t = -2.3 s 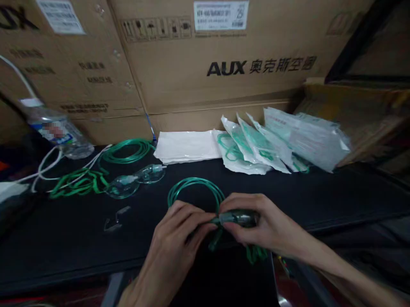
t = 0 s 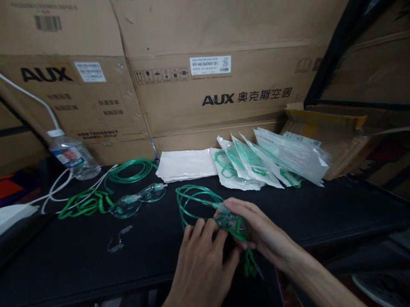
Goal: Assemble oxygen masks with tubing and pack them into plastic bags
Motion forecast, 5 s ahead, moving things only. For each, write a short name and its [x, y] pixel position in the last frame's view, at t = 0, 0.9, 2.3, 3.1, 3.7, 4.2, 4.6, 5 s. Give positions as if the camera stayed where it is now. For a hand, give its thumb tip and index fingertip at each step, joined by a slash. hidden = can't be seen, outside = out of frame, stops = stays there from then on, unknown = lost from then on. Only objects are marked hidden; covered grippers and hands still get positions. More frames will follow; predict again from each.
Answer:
oxygen mask with coiled green tubing: [217, 215] [202, 218] [198, 218] [208, 200] [216, 214] [219, 217] [225, 219] [277, 231]
white and clear plastic bag: [187, 163] [187, 163] [187, 163] [187, 163] [187, 162] [187, 152] [176, 151] [198, 217]
left hand: [229, 243]/[230, 239] [172, 248]/[183, 246] [198, 249]/[210, 237] [217, 249]/[226, 225] [157, 175]/[164, 172] [159, 149]/[160, 147] [147, 155]/[152, 148] [231, 247]/[236, 242]
right hand: [226, 201]/[222, 213] [225, 219]/[205, 220] [208, 192]/[218, 206] [208, 193]/[214, 197] [215, 190]/[221, 183] [220, 186]/[221, 185] [234, 181]/[225, 182] [288, 199]/[273, 219]

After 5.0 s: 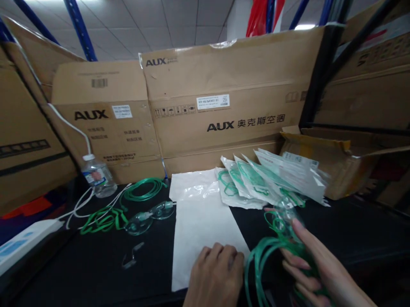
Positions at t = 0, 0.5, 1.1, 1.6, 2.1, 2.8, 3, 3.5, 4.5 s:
oxygen mask with coiled green tubing: [279, 249] [293, 270] [276, 284] [238, 294] [243, 284] [244, 278] [241, 282] [231, 278] [233, 291]
white and clear plastic bag: [205, 235] [211, 234] [208, 232] [211, 232] [216, 236] [215, 233] [209, 233] [222, 219] [213, 224]
left hand: [237, 267]/[242, 262] [206, 285]/[218, 262] [198, 265]/[209, 265] [203, 255]/[205, 250] [215, 266]/[224, 255] [208, 267]/[216, 264] [206, 270]/[214, 263] [218, 277]/[228, 278] [213, 268]/[223, 264]
right hand: [285, 216]/[276, 237] [290, 237]/[272, 232] [270, 265]/[256, 256] [230, 293]/[214, 274] [240, 252]/[259, 298] [234, 244]/[236, 258] [237, 250]/[238, 282] [230, 259]/[227, 245] [230, 287]/[224, 268]

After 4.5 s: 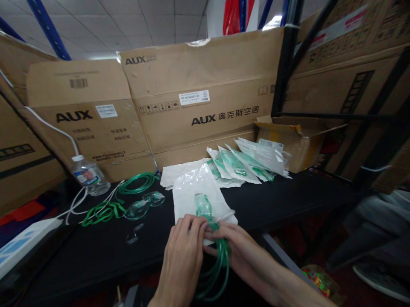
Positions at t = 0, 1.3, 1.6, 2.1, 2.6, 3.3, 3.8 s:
oxygen mask with coiled green tubing: [211, 235] [209, 222] [204, 218] [200, 217] [199, 208] [194, 215] [194, 215]
white and clear plastic bag: [200, 200] [194, 205] [195, 205] [195, 206] [202, 207] [198, 212] [198, 216]
left hand: [200, 229]/[208, 226] [201, 227]/[206, 224] [199, 227]/[205, 221] [199, 226]/[205, 221] [208, 238]/[216, 231] [208, 249]/[218, 241] [212, 265]/[221, 266]
right hand: [209, 232]/[206, 223] [217, 215]/[211, 216] [219, 221]/[210, 224] [212, 228]/[208, 233] [211, 229]/[205, 231] [222, 241]/[212, 245] [225, 225]/[207, 253]

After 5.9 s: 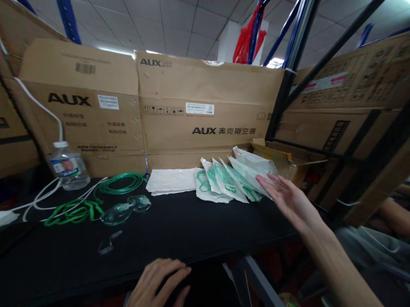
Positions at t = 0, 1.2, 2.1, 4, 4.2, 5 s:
clear green oxygen mask: [139, 203] [137, 204] [180, 225] [182, 224] stops
small metal nose clip: [115, 235] [115, 235] [115, 235] [115, 235] [115, 235] [157, 220]
left hand: [182, 280]/[189, 268] [111, 242]/[115, 240] [130, 234]/[129, 220] [114, 251]/[126, 243] [115, 247]/[121, 233] [144, 229]/[153, 223]
right hand: [277, 178]/[270, 175] [137, 211]/[136, 202] [181, 236]/[178, 224] [185, 238]/[179, 222] [185, 236]/[179, 221] [186, 234]/[178, 219]

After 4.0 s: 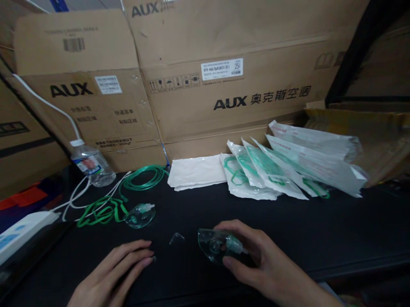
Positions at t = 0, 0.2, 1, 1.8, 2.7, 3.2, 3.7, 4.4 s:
clear green oxygen mask: [218, 245] [219, 244] [220, 243] [223, 249] [224, 254] [225, 255] [225, 257] [222, 256]
small metal nose clip: [177, 237] [177, 237] [181, 232] [192, 234] [196, 245] [205, 254] [205, 257] [201, 253]
left hand: [138, 267]/[152, 254] [137, 264]/[143, 244] [168, 241]/[178, 231] [192, 240]/[193, 225] [196, 248]/[201, 242] [202, 258]/[210, 259] [204, 260]/[209, 254] [203, 261]/[209, 242]
right hand: [225, 263]/[212, 236] [225, 261]/[213, 236] [225, 259]/[211, 233] [227, 262]/[222, 241] [227, 266]/[218, 244] [225, 258]/[213, 242] [225, 263]/[212, 245] [222, 276]/[212, 247]

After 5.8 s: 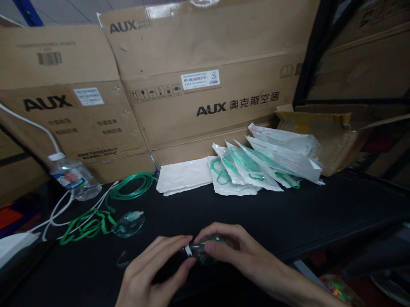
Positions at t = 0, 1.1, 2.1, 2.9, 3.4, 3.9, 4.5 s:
clear green oxygen mask: [206, 249] [197, 244] [192, 233] [191, 234] [192, 235] [190, 234] [194, 244]
small metal nose clip: [188, 251] [185, 235] [184, 229] [187, 230] [188, 232] [187, 232] [190, 238]
left hand: [189, 262]/[192, 242] [184, 236]/[184, 223] [180, 234]/[176, 223] [183, 235]/[179, 228] [183, 238]/[177, 241] [185, 237]/[179, 240] [184, 238]/[181, 227]
right hand: [204, 247]/[194, 247] [193, 263]/[186, 232] [186, 249]/[187, 226] [195, 232]/[185, 229] [194, 235]/[185, 231] [195, 242]/[183, 233] [199, 234]/[190, 240]

